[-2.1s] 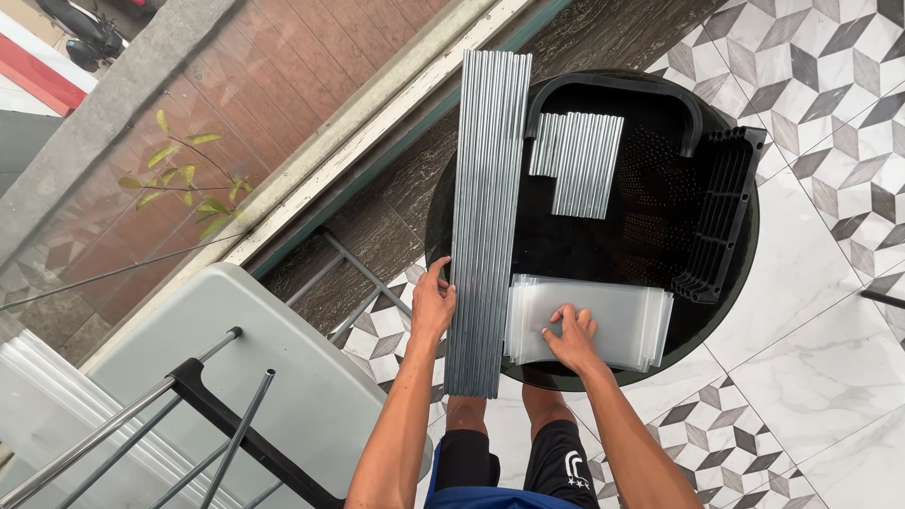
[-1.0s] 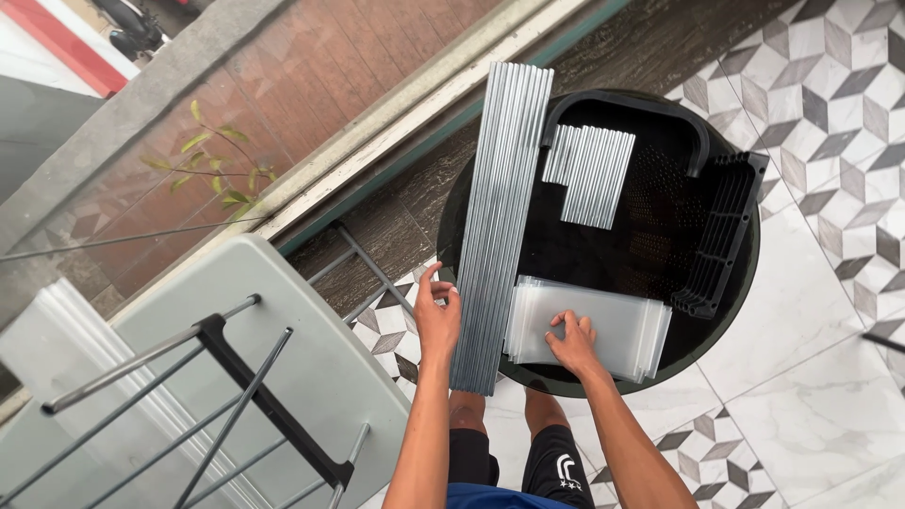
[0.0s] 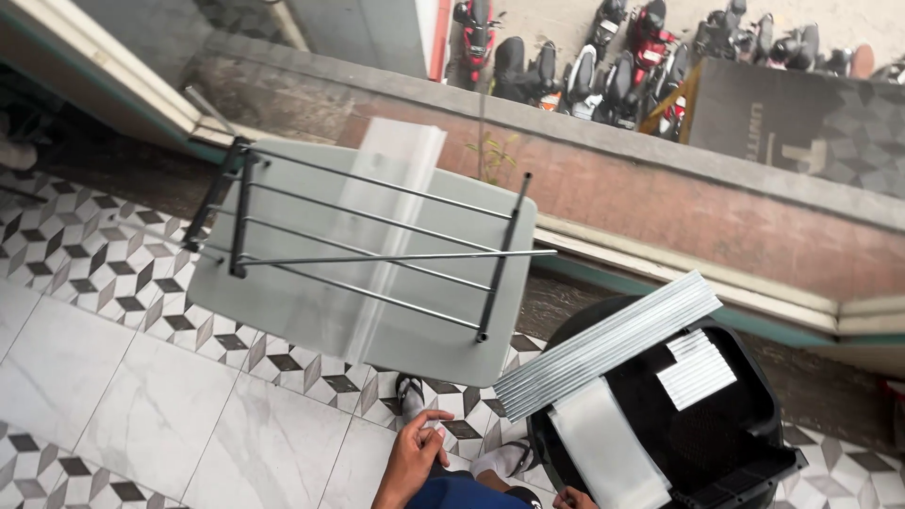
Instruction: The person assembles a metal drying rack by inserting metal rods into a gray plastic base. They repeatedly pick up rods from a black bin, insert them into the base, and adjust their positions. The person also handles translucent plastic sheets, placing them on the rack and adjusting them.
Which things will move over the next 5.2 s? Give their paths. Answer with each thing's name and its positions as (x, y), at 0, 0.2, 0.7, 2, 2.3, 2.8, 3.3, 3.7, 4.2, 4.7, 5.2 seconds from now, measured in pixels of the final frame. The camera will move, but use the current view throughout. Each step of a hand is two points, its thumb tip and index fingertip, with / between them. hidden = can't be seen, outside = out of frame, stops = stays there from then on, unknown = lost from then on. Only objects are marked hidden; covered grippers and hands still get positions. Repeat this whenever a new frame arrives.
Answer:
black plastic side bracket: (242, 212) (242, 212) (242, 212) (207, 175) (259, 180) (324, 208) (322, 231) (331, 238) (336, 222) (246, 235) (370, 259)
long metal rod: (396, 257) (396, 257) (396, 257) (304, 300) (320, 349) (370, 391) (379, 423) (387, 424) (398, 424) (428, 424) (451, 424)
left hand: (443, 430)/(452, 420) (397, 402)/(408, 393) (273, 303)/(266, 286) (166, 234)/(199, 243) (172, 241)/(198, 264) (223, 276)/(238, 296) (232, 317)/(248, 336) (250, 321)/(261, 342) (261, 320)/(270, 343) (215, 320)/(242, 334) (341, 325)/(341, 314)
right hand: (541, 476)/(543, 480) (498, 448)/(502, 453) (378, 316)/(375, 302) (349, 320)/(347, 308) (394, 400)/(406, 433) (445, 455)/(458, 488) (462, 490)/outside (473, 492)/outside (484, 492)/outside unknown

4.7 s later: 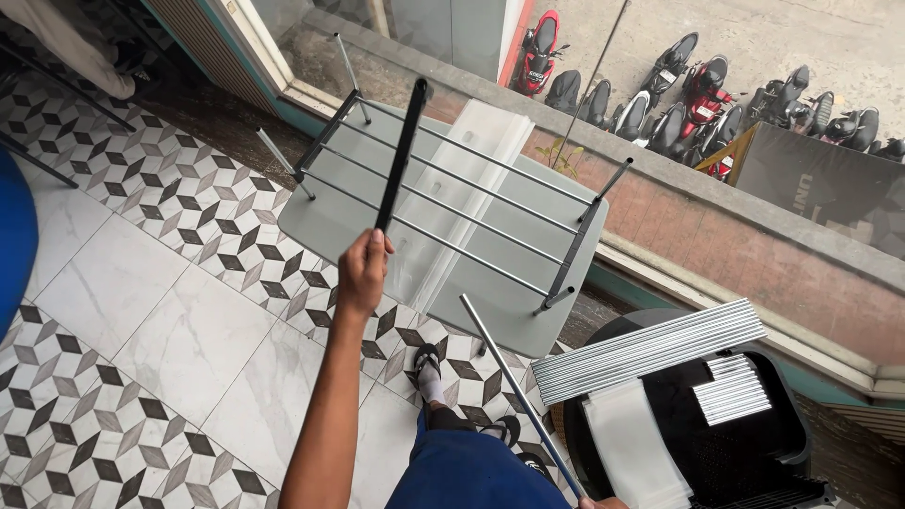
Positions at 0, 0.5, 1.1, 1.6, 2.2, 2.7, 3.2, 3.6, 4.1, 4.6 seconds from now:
black plastic side bracket: (399, 167) (473, 223) (500, 236) (505, 234) (533, 241) stops
long metal rod: (513, 386) (524, 394) (508, 379) (518, 373) outside outside outside (801, 322) (717, 327) (703, 337)
left hand: (380, 232)/(390, 253) (449, 275)/(448, 265) (480, 271)/(475, 259) (481, 268)/(481, 247) (609, 446)/(622, 440) outside (841, 466)/(850, 453) (736, 357)/(739, 345) (667, 348)/(671, 339) (652, 353)/(656, 345)

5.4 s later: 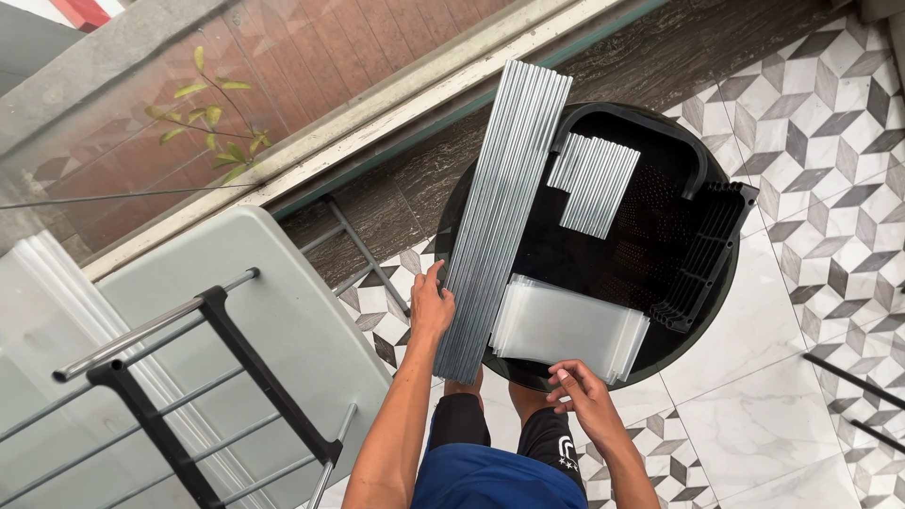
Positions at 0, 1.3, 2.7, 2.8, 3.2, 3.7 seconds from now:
black plastic side bracket: (164, 440) (164, 440) outside outside outside outside
left hand: (444, 294)/(439, 262) outside outside outside outside outside
right hand: (561, 370)/(550, 375) (502, 502)/(503, 505) outside outside outside outside

